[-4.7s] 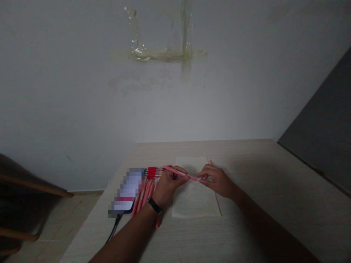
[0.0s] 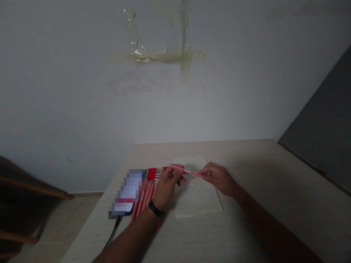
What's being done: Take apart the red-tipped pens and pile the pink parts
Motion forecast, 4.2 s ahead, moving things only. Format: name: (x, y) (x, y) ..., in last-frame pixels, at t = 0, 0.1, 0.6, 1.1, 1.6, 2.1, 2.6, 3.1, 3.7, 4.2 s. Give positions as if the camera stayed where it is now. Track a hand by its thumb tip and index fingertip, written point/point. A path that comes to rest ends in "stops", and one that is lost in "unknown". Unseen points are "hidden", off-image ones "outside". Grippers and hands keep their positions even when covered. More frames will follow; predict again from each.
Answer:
pink pen: (191, 172) (191, 173) (190, 173) (189, 175) (209, 168) (216, 171) (217, 173) (217, 173) (216, 171) (216, 171)
left hand: (183, 170)/(184, 170) (184, 170)/(184, 170) (184, 170)/(184, 170) (187, 173)/(188, 173) (192, 194)/(194, 179) (188, 199)/(193, 183) stops
right hand: (202, 178)/(200, 176) (202, 179)/(200, 177) (202, 178)/(200, 177) (200, 181)/(198, 179) (212, 173)/(210, 169) (221, 177)/(220, 173) (221, 175)/(220, 173) (219, 174)/(219, 172) (214, 174)/(218, 170) (215, 175)/(218, 170)

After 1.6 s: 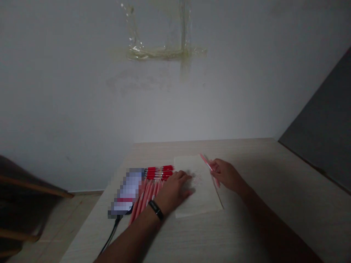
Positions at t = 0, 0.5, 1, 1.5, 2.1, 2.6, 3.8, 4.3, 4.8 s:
pink pen: (209, 167) (217, 170) (218, 172) (218, 172) (216, 170) stops
left hand: (192, 193)/(194, 178) (188, 198)/(193, 182) (189, 198)/(194, 183) (190, 198)/(194, 183) (190, 198)/(194, 183) (190, 198)/(194, 184) (190, 197)/(193, 183) (190, 197)/(194, 182) (185, 190)/(187, 179)
right hand: (212, 171)/(210, 168) (221, 176)/(220, 172) (221, 174)/(220, 172) (219, 172)/(220, 170) (215, 173)/(218, 169) (215, 174)/(219, 169) (218, 172)/(220, 170) stops

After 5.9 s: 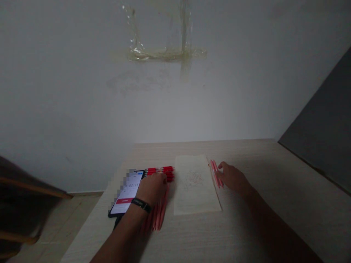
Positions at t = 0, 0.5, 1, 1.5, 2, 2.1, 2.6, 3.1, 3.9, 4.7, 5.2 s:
pink pen: hidden (182, 194) (187, 178) (192, 178) (194, 179) (195, 179) (194, 177) (193, 177) (193, 176) (193, 177) (190, 182)
left hand: (162, 183)/(163, 186) (177, 175)/(175, 176) (182, 171)/(179, 170) (189, 181)/(188, 182) (188, 182)/(189, 186) (188, 181)/(189, 187) (187, 179)/(188, 182) (187, 179)/(188, 181) (186, 178)/(186, 179) (186, 178)/(186, 180) (185, 183)/(189, 181)
right hand: (217, 172)/(219, 169) (208, 171)/(209, 173) (197, 189)/(200, 191) (201, 174)/(205, 179) (201, 176)/(204, 184) (200, 177)/(202, 182) (202, 175)/(202, 180) (201, 177)/(202, 180) (203, 175)/(202, 177) (202, 178)/(202, 178) (198, 189)/(191, 183)

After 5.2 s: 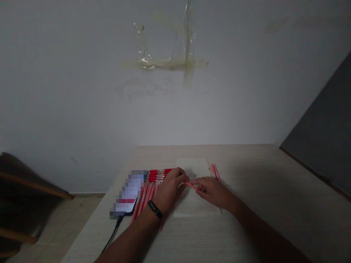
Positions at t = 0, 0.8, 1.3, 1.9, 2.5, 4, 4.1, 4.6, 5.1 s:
pink pen: (190, 185) (185, 183) (187, 183) (185, 190) (183, 188) stops
white pen refill: hidden (198, 176) (196, 185) (195, 187) (195, 181) (193, 184) stops
pink pen grip section: hidden (204, 179) (204, 187) (201, 184) (209, 172) (204, 182) (205, 179) (203, 182) (202, 182)
left hand: (186, 185)/(190, 184) (188, 185)/(187, 183) (189, 184)/(192, 181) (190, 192)/(195, 189) (186, 189)/(189, 189) stops
right hand: (198, 192)/(191, 185) (206, 184)/(199, 180) (204, 189)/(195, 186) (200, 184)/(197, 186) (211, 173)/(207, 172) (202, 183)/(201, 184) (203, 182)/(203, 182) (208, 188)/(208, 188) (203, 183)/(203, 184)

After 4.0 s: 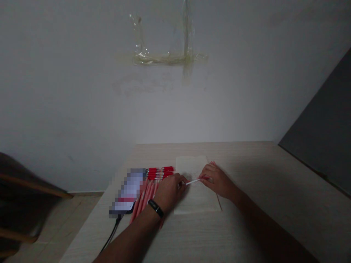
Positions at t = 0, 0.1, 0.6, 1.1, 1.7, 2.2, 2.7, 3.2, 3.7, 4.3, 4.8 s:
pink pen: (182, 184) (182, 184) (182, 184) (182, 184) (186, 184) (187, 184) (186, 182) (187, 181) (188, 182) (192, 181) (192, 178)
white pen refill: (192, 181) (192, 181) (192, 181) (193, 183) (198, 176) (199, 181) (199, 183) (199, 188) (198, 187) stops
left hand: (185, 185)/(188, 184) (185, 185)/(187, 185) (184, 185)/(186, 185) (185, 187)/(188, 185) (187, 182)/(186, 176) (186, 188)/(187, 183) (185, 185)/(186, 183) (186, 185)/(186, 185) (186, 185)/(187, 184) (188, 186)/(189, 180) (188, 183)/(190, 179)
right hand: (201, 180)/(201, 180) (203, 179)/(203, 179) (207, 184)/(207, 184) (203, 180)/(203, 180) (208, 177)/(208, 178) (211, 183)/(211, 184) (212, 185)/(210, 184) (211, 188)/(209, 187) (210, 188)/(208, 187) (198, 179)/(199, 178) (197, 179)/(200, 178)

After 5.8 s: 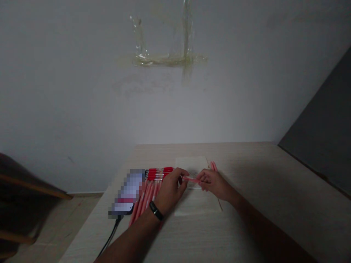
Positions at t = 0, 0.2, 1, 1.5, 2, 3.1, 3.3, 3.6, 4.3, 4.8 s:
pink pen: (191, 179) (191, 179) (191, 180) (191, 180) (190, 179) (190, 175) (190, 175) (190, 175) (190, 178) (184, 179)
left hand: (187, 180)/(188, 177) (186, 180)/(188, 177) (188, 180)/(191, 177) (188, 181)/(193, 173) (187, 178)/(185, 175) (186, 175)/(184, 174) (186, 175)/(185, 175) (186, 176)/(185, 176) (185, 185)/(188, 181) (185, 185)/(186, 184)
right hand: (197, 185)/(198, 181) (197, 185)/(199, 182) (196, 186)/(196, 184) (195, 188)/(196, 187) (196, 188)/(197, 186) (198, 181)/(198, 178) (198, 181)/(198, 178) (198, 179)/(199, 177) (201, 175)/(203, 176) (198, 183)/(199, 182)

